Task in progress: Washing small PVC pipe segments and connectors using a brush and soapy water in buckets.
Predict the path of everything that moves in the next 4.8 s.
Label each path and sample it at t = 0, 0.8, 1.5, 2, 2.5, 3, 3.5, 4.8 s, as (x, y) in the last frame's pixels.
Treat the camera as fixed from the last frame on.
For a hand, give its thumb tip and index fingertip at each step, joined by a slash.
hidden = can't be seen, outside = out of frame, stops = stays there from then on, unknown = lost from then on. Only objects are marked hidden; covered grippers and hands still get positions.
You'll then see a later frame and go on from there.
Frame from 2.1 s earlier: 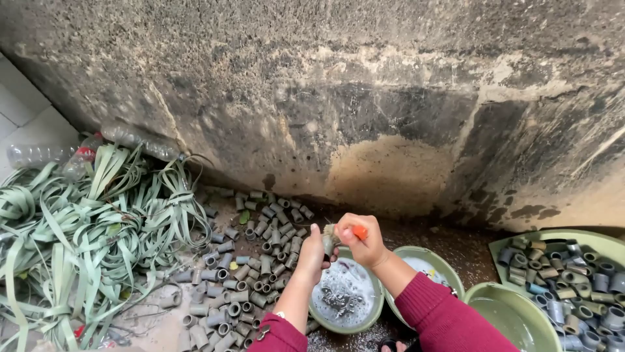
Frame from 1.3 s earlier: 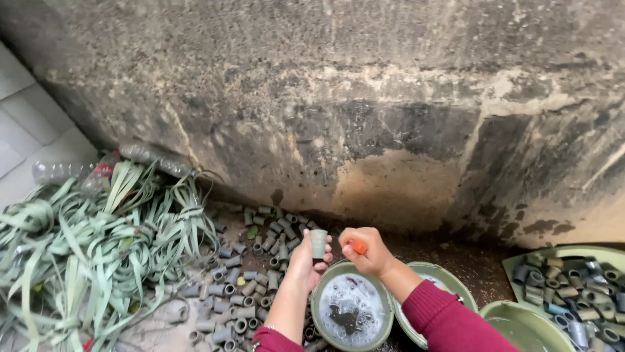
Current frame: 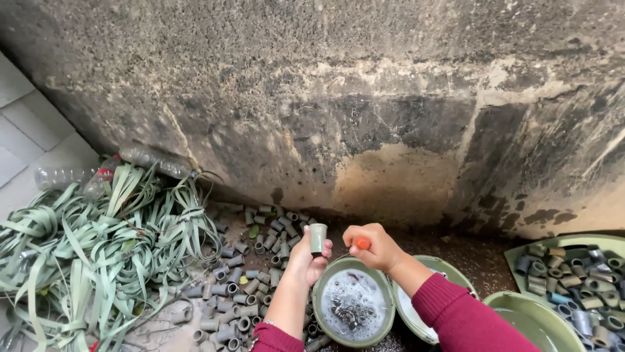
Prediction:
orange-handled paintbrush: (362, 243) (361, 244) (379, 231) (368, 242) (368, 239) (353, 296) (379, 238) (388, 222)
gray PVC pipe connector: (317, 239) (322, 240) (338, 246) (319, 240) (330, 249) (332, 265) (338, 243) (332, 235)
left hand: (306, 225)/(324, 233) (314, 229)/(333, 234) (326, 231)/(345, 240) (309, 227)/(329, 238) (319, 225)/(336, 240) (331, 240)/(333, 266) (323, 224)/(340, 234) (339, 247)/(331, 231)
right hand: (346, 249)/(349, 245) (350, 252)/(351, 250) (387, 235)/(375, 246) (356, 251)/(357, 248) (397, 222)/(362, 239) (349, 348)/(349, 309) (419, 207)/(390, 225) (424, 217)/(407, 220)

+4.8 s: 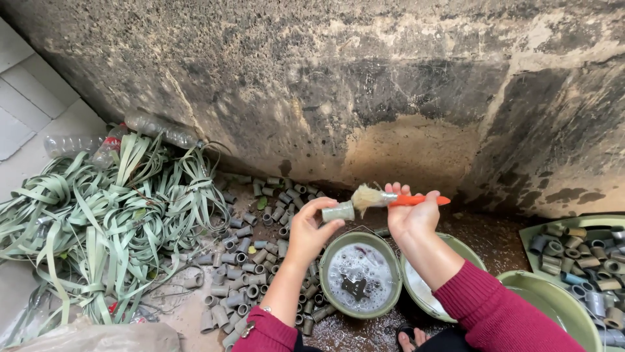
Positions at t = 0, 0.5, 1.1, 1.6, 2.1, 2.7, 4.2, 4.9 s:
orange-handled paintbrush: (398, 199) (390, 191) (363, 221) (379, 204) (379, 206) (362, 263) (365, 213) (358, 241)
gray PVC pipe connector: (338, 212) (335, 216) (328, 214) (330, 210) (335, 210) (331, 236) (327, 204) (318, 213)
left hand: (345, 224)/(336, 207) (323, 211)/(330, 203) (317, 206)/(328, 202) (324, 206)/(328, 198) (341, 217)/(336, 205) (330, 222)/(327, 236) (323, 208)/(331, 204) (316, 208)/(326, 211)
right hand: (438, 194)/(419, 197) (396, 178)/(403, 175) (342, 233)/(364, 217) (356, 223)/(361, 209) (356, 212)/(355, 211) (347, 237)/(341, 238) (343, 216)/(343, 201) (343, 234)/(341, 221)

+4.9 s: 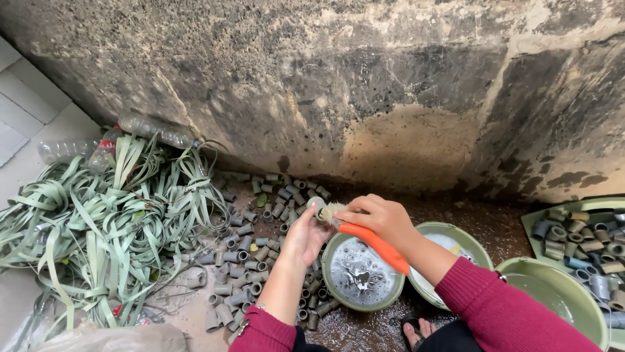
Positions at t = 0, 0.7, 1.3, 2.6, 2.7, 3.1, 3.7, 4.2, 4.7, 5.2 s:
orange-handled paintbrush: (361, 235) (381, 200) (374, 196) (418, 209) (415, 209) (428, 217) (457, 218) (401, 262) (411, 257) (395, 264)
gray PVC pipe connector: (319, 208) (326, 201) (345, 214) hidden hidden (373, 252) (424, 247) hidden hidden hidden
left hand: (317, 203)/(327, 206) (336, 209)/(320, 184) (347, 224)/(342, 206) (356, 301)/(354, 303) (359, 290)/(364, 281) (376, 270)/(373, 248) (402, 241)/(395, 235) (364, 294)/(359, 297) (358, 253)/(365, 263) (359, 258)/(368, 262)
right hand: (345, 229)/(343, 215) (363, 195)/(364, 204) (358, 201)/(362, 196) (395, 212)/(409, 226) (392, 213)/(404, 226) (406, 218)/(410, 224) (440, 221)/(446, 227) (389, 265)/(387, 268) (395, 254)/(398, 251) (381, 269)/(374, 255)

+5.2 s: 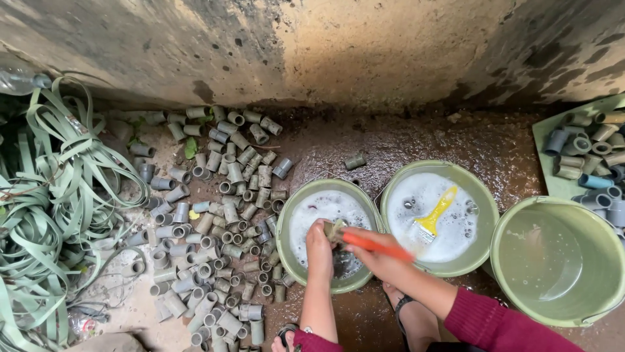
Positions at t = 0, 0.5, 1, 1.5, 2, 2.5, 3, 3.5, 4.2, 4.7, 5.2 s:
orange-handled paintbrush: (366, 242) (363, 241) (369, 205) (371, 203) (361, 234) (371, 229) (366, 252) (370, 240) (382, 233) (396, 206) (395, 212)
gray PVC pipe connector: (330, 232) (329, 235) (349, 242) (346, 233) (328, 230) (333, 229) (326, 230) (326, 223) (343, 224) (354, 234) (349, 228)
left hand: (321, 225)/(334, 226) (316, 223)/(335, 232) (339, 236)/(356, 232) (345, 234)/(347, 226) (323, 232)/(326, 224) (331, 232)/(329, 223) (328, 234)/(329, 223) (321, 229)/(314, 206) (338, 226)/(337, 209) (353, 237)/(356, 222) (352, 237)/(352, 217)
right hand: (348, 249)/(338, 232) (358, 243)/(346, 229) (350, 209)/(358, 213) (354, 211)/(361, 234) (354, 244)/(357, 245) (346, 229)/(346, 215) (349, 246)/(343, 226) (362, 238)/(350, 219) (355, 233)/(351, 218) (373, 206)/(370, 188) (376, 215)/(370, 194)

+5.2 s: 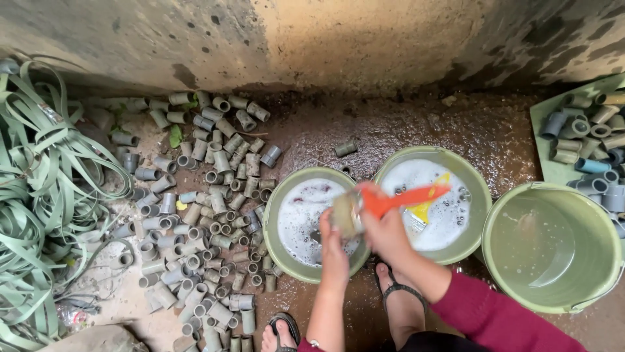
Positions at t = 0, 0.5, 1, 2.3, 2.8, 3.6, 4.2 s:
orange-handled paintbrush: (383, 202) (401, 196) (374, 212) (383, 220) (407, 206) (381, 237) (393, 221)
left hand: (339, 229)/(339, 208) (322, 222)/(330, 205) (318, 215)/(340, 201) (314, 218)/(336, 210) (322, 213)/(326, 193) (312, 216)/(337, 201) (332, 218)/(345, 202)
right hand: (363, 206)/(357, 184) (367, 191)/(368, 167) (345, 210)/(339, 189) (349, 219)/(344, 198) (348, 234)/(340, 215) (352, 239)/(343, 225) (363, 211)/(357, 198)

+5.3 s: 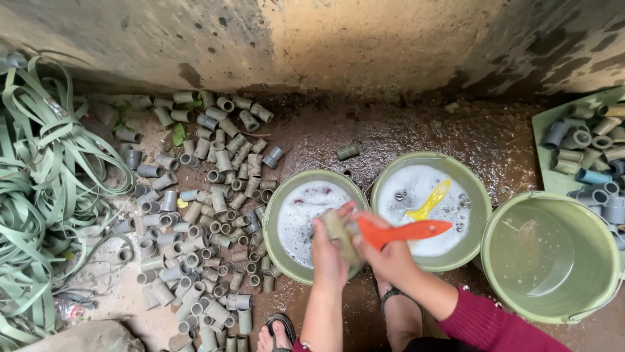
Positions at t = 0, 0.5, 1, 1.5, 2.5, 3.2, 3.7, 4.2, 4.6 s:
orange-handled paintbrush: (383, 234) (370, 260) (385, 224) (375, 252) (374, 221) (392, 231) (375, 259) (375, 225) (391, 212)
gray PVC pipe connector: (329, 225) (323, 218) (319, 218) (331, 218) (327, 219) (334, 234) (336, 244) (331, 235) (333, 219)
left hand: (316, 216)/(347, 203) (307, 215)/(332, 203) (305, 214)/(325, 197) (319, 214)/(336, 204) (318, 214)/(340, 212) (316, 216)/(343, 224) (328, 221)/(339, 235) (319, 221)/(332, 229) (333, 218)/(323, 197)
right hand: (361, 228)/(358, 207) (357, 238)/(334, 244) (359, 230)/(352, 207) (352, 237)/(345, 237) (345, 221)/(345, 224) (360, 239)/(361, 222) (358, 243)/(353, 230) (348, 239)/(351, 231) (384, 194)/(372, 203)

